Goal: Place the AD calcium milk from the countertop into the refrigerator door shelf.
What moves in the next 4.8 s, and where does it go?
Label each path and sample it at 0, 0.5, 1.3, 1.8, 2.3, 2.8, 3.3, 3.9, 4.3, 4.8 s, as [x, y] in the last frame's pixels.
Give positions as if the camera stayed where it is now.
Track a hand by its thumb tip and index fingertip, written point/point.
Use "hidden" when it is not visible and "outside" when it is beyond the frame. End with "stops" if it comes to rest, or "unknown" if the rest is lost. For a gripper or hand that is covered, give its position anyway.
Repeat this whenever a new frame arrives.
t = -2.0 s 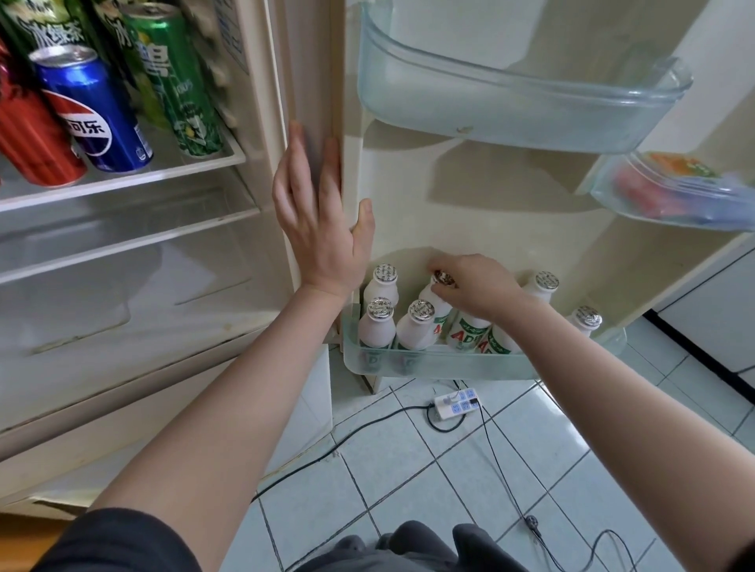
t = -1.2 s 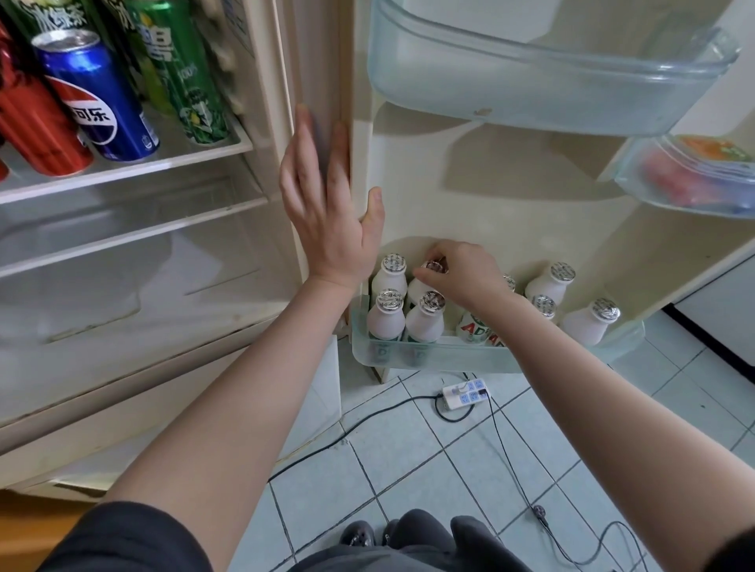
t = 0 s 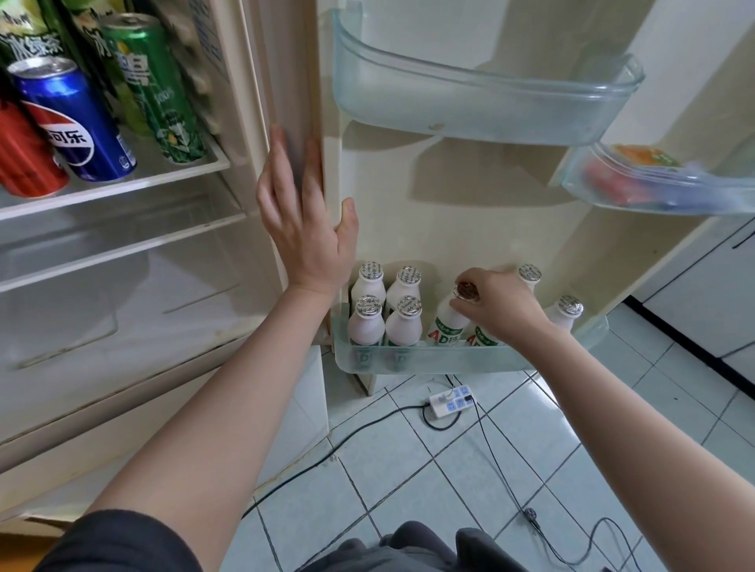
white AD calcium milk bottle: [485, 334] [485, 334] [485, 334] [498, 324] [464, 303] [456, 296] [437, 290] stops
white AD calcium milk bottle: [559, 316] [559, 316] [559, 316] [559, 316] [559, 316] [559, 316] [559, 316] [559, 316] [545, 320] [497, 323]
left hand: [344, 187]/[306, 139] [342, 185]/[306, 141] [344, 188]/[304, 139] [344, 190]/[302, 138] [339, 190]/[304, 146] [340, 191]/[300, 146] [341, 189]/[306, 142] [341, 188]/[310, 144] [338, 189]/[298, 147] [335, 194]/[296, 154]
right hand: [452, 295]/[457, 277] [443, 317]/[440, 296] [461, 292]/[464, 273] [502, 310]/[508, 292] [462, 292]/[459, 268] [452, 282]/[464, 297] [433, 284]/[438, 295] [489, 256]/[481, 258] [552, 307]/[559, 285] [496, 308]/[501, 296]

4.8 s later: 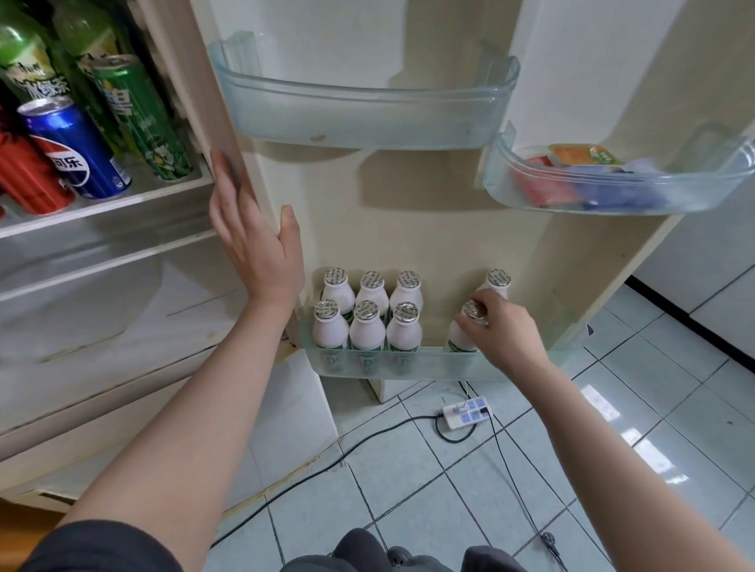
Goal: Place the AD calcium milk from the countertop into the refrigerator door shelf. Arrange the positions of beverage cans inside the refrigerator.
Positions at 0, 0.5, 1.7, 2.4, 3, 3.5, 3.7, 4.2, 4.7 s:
white AD calcium milk bottle: [466, 329] [441, 329] [442, 330] [442, 330] [442, 330] [442, 330] [442, 330] [442, 330] hidden
white AD calcium milk bottle: [492, 290] [492, 290] [479, 303] [458, 299] [440, 294] [440, 295] [440, 295] [440, 295] hidden
left hand: [281, 204]/[241, 168] [283, 207]/[246, 173] [281, 203]/[248, 172] [281, 205]/[243, 172] [281, 204]/[246, 169] [283, 205]/[248, 174] [278, 213]/[262, 183] [131, 279]/[147, 276] outside
right hand: [458, 314]/[468, 301] [430, 321]/[446, 309] [474, 284]/[484, 274] [454, 284]/[464, 293] [438, 282]/[434, 284] [468, 275]/[462, 275] [455, 267]/[448, 259] [271, 280]/[258, 281] [78, 179]/[59, 170]

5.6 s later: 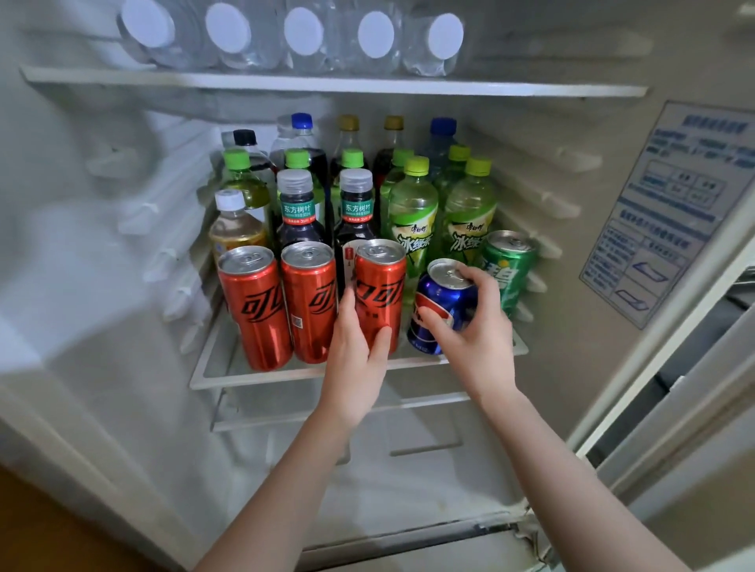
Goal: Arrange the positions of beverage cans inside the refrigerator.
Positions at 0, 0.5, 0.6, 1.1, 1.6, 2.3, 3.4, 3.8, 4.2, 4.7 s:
blue Pepsi can: [441, 307] [524, 349] [524, 347] [477, 337] [493, 333] [436, 341] [229, 324] [239, 318] stops
green Sprite can: [505, 269] [505, 269] [505, 269] [505, 269] [505, 269] [505, 269] [494, 288] [504, 294] [432, 274] [289, 294]
red Coca-Cola can: [379, 295] [434, 292] [437, 291] [445, 290] stops
red Coca-Cola can: [310, 302] [310, 302] [310, 302] [310, 302] [359, 295] [391, 291] stops
red Coca-Cola can: [256, 308] [256, 308] [256, 308] [256, 308] [306, 290] [343, 300] stops
left hand: [386, 325]/[351, 280] [436, 323]/[402, 274] [437, 323]/[398, 274] [310, 310]/[200, 285] [368, 304]/[277, 264] [411, 374]/[388, 319] [261, 354]/[193, 307] [265, 349]/[206, 302] [271, 353]/[213, 306] [264, 361]/[215, 306]
right hand: [420, 311]/[456, 268] [505, 355]/[556, 312] [506, 355]/[558, 312] [466, 351]/[505, 296] [487, 344]/[522, 292] [438, 338]/[460, 297] [487, 269]/[510, 238] [497, 273]/[522, 252] [423, 239]/[456, 210] [263, 283]/[285, 253]

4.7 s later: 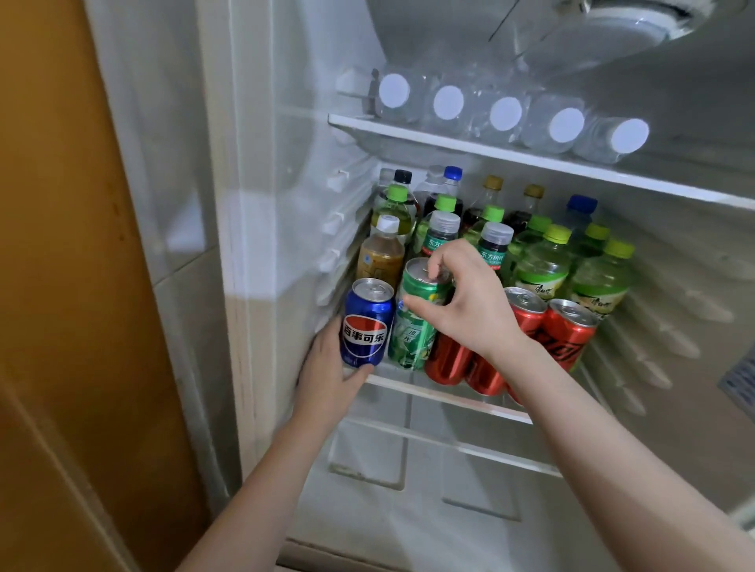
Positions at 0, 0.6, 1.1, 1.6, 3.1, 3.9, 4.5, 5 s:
red Coca-Cola can: [562, 337] [562, 337] [562, 337] [589, 354] [617, 362] [608, 359] [605, 359] [601, 360]
red Coca-Cola can: [510, 330] [510, 330] [510, 330] [510, 330] [517, 331] [524, 342] stops
left hand: [373, 365]/[349, 306] [371, 366]/[346, 307] [416, 359]/[397, 327] [472, 394]/[459, 369] [522, 372]/[484, 334] [524, 386]/[492, 342] [532, 384]/[493, 331] [530, 385]/[491, 335]
right hand: [408, 299]/[436, 280] [405, 300]/[432, 284] [562, 351]/[597, 336] [535, 384]/[568, 357] [552, 388]/[595, 362] [557, 389]/[598, 360] [557, 389]/[599, 360] [556, 395]/[596, 363]

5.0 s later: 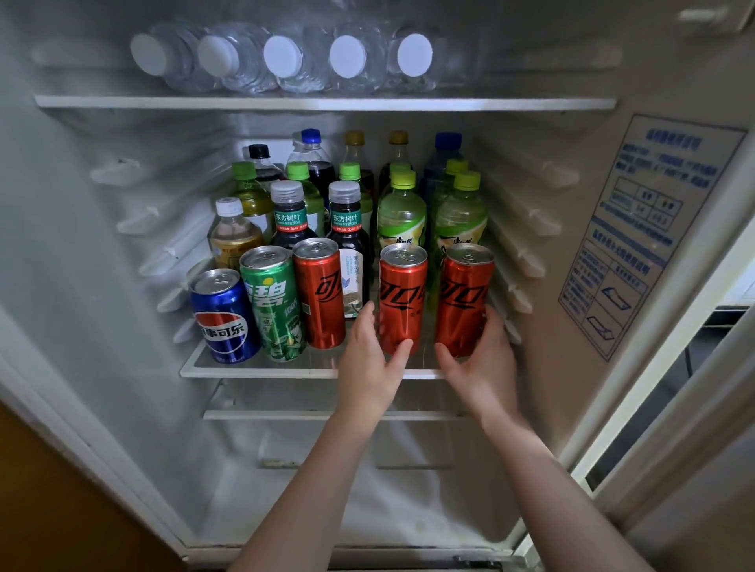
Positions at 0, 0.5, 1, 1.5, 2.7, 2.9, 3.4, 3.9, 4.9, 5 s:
green Sprite can: [274, 303] [274, 303] [274, 303] [273, 304] [283, 299] stops
red Coca-Cola can: [320, 294] [320, 294] [320, 294] [321, 292] [339, 298] stops
left hand: [410, 340]/[369, 298] [398, 334]/[362, 297] [268, 297]/[247, 268] [275, 312]/[250, 259] [251, 342]/[195, 304] [249, 338]/[208, 303] [272, 359]/[240, 334] [287, 351]/[262, 320] [296, 343]/[286, 329] [296, 343]/[286, 332]
right hand: [438, 344]/[474, 302] [433, 352]/[478, 304] [397, 357]/[407, 329] [314, 331]/[343, 295] [328, 348]/[361, 317] [330, 349]/[362, 319] [330, 348]/[362, 320] [328, 349]/[360, 321] [333, 344]/[365, 319] [333, 343]/[367, 317]

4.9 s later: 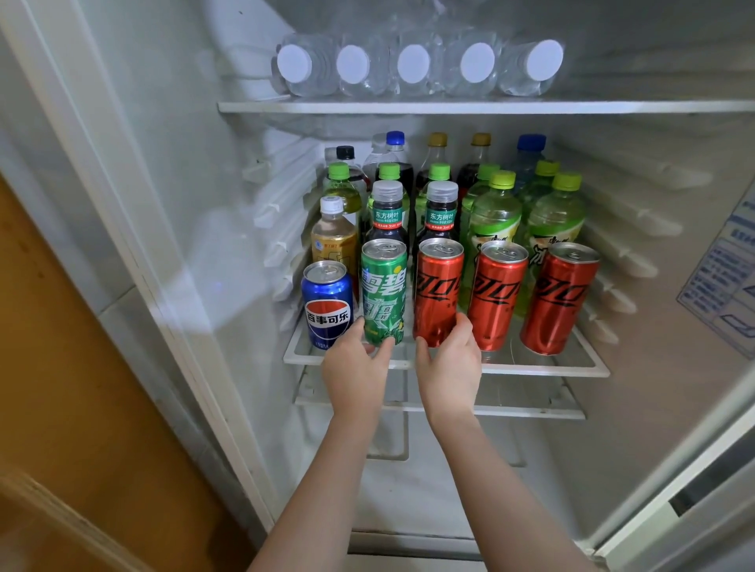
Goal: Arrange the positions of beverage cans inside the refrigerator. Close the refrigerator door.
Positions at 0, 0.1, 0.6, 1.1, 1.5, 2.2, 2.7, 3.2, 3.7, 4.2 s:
left hand: [391, 336]/[380, 323] [392, 336]/[381, 326] [388, 336]/[374, 321] [343, 352]/[312, 332] [342, 343]/[305, 315] [348, 369]/[306, 339] [377, 528]/[375, 505] outside outside unknown
right hand: [425, 339]/[455, 315] [424, 337]/[456, 314] [427, 345]/[456, 317] [434, 396]/[441, 367] [478, 347]/[522, 337] [500, 408]/[513, 384] outside unknown

